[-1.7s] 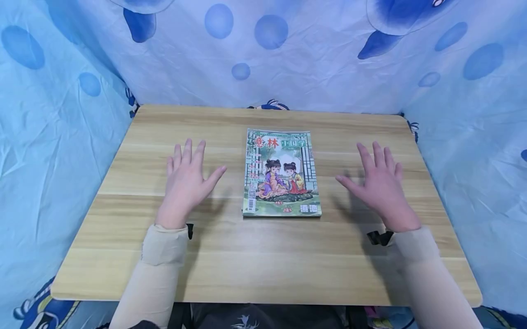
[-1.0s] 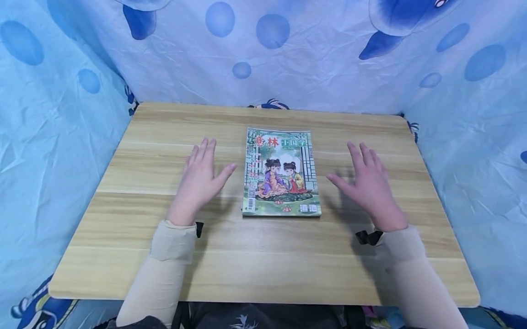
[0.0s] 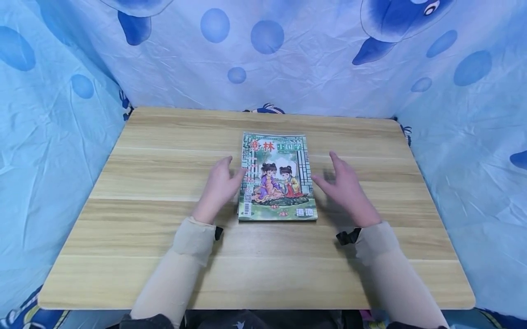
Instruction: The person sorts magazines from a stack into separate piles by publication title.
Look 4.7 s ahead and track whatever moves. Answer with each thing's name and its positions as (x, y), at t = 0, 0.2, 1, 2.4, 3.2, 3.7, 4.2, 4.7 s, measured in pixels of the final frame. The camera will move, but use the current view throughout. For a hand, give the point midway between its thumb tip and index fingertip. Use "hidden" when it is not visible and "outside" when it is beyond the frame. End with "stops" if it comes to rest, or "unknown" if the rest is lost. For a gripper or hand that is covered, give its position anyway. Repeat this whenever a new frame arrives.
green illustrated magazine: (277, 175) (277, 175) (276, 175) (299, 163) (367, 168) (379, 171) (377, 176) (375, 176)
left hand: (232, 162) (235, 167) (241, 177) (265, 161) (332, 158) (344, 167) (346, 180) (344, 183)
right hand: (319, 163) (314, 166) (301, 180) (324, 175) (394, 175) (404, 178) (403, 185) (399, 189)

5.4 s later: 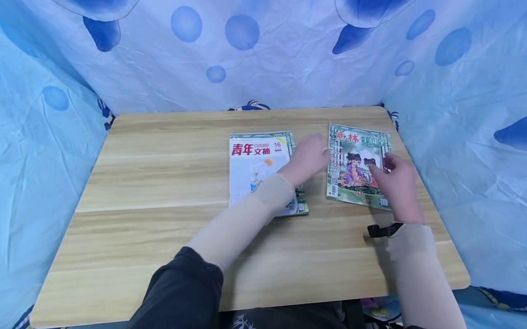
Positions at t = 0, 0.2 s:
left hand: (323, 150) (303, 136)
right hand: (377, 157) (360, 154)

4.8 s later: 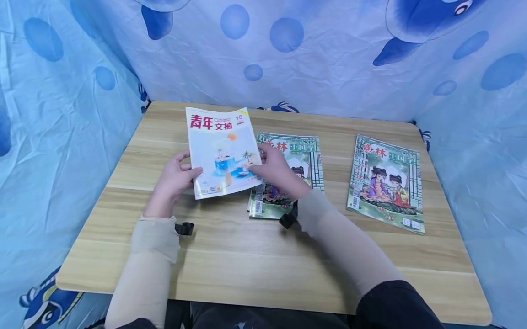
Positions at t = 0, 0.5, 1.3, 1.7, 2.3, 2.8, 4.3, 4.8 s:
white magazine with red title: (222, 153) (204, 155) (202, 159) stops
left hand: (191, 159) (172, 162) (169, 169) (171, 169) (196, 147) (228, 148) (247, 164) (252, 170)
right hand: (247, 155) (222, 162) (221, 167) (221, 166) (242, 143) (287, 140) (324, 171) (319, 178)

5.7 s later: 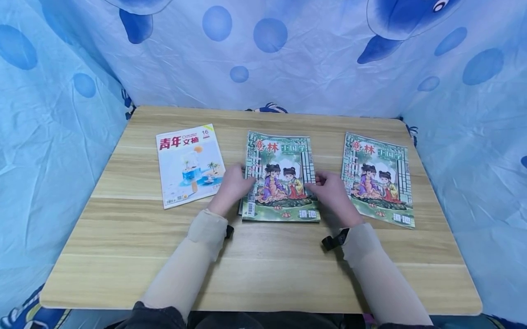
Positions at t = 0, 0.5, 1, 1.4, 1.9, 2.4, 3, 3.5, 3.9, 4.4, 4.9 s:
green illustrated magazine: (280, 176) (282, 176) (283, 169) (294, 163) (314, 162) (334, 163) (362, 168) (377, 173) (379, 180) stops
left hand: (246, 174) (248, 174) (250, 166) (258, 162) (278, 158) (299, 157) (325, 158) (340, 165) (342, 177) (339, 182) (339, 182)
right hand: (306, 180) (304, 180) (308, 178) (320, 173) (343, 169) (363, 170) (391, 178) (401, 183) (405, 188) (403, 193) (404, 188)

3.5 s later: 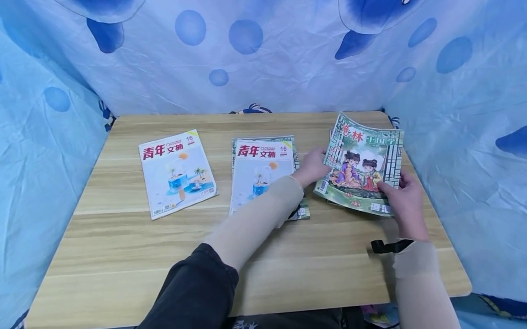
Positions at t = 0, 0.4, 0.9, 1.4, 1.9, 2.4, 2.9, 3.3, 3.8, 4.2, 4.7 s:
left hand: (326, 160) (329, 172) (327, 177) (326, 178) (317, 147) (270, 137) (228, 147) (222, 158) (226, 169) (231, 179) (232, 183)
right hand: (386, 174) (390, 179) (389, 183) (389, 179) (366, 156) (339, 152) (321, 155) (311, 163) (298, 173) (293, 178) (289, 180)

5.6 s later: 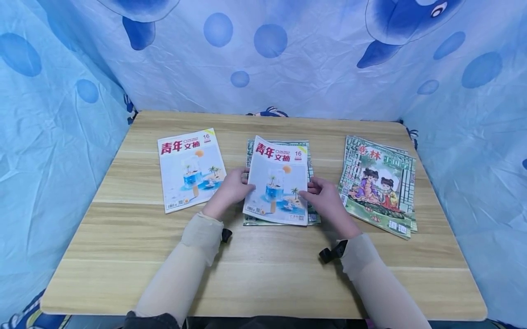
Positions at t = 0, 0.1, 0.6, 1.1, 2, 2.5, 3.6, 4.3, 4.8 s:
white magazine with red title: (277, 181) (277, 180) (273, 167) (258, 164) (228, 163) (209, 165) (198, 169) stops
left hand: (248, 177) (248, 176) (241, 168) (223, 167) (192, 171) (173, 173) (162, 178) (165, 168) (195, 161)
right hand: (301, 185) (301, 185) (297, 182) (281, 172) (251, 166) (230, 166) (217, 174) (219, 171) (240, 158)

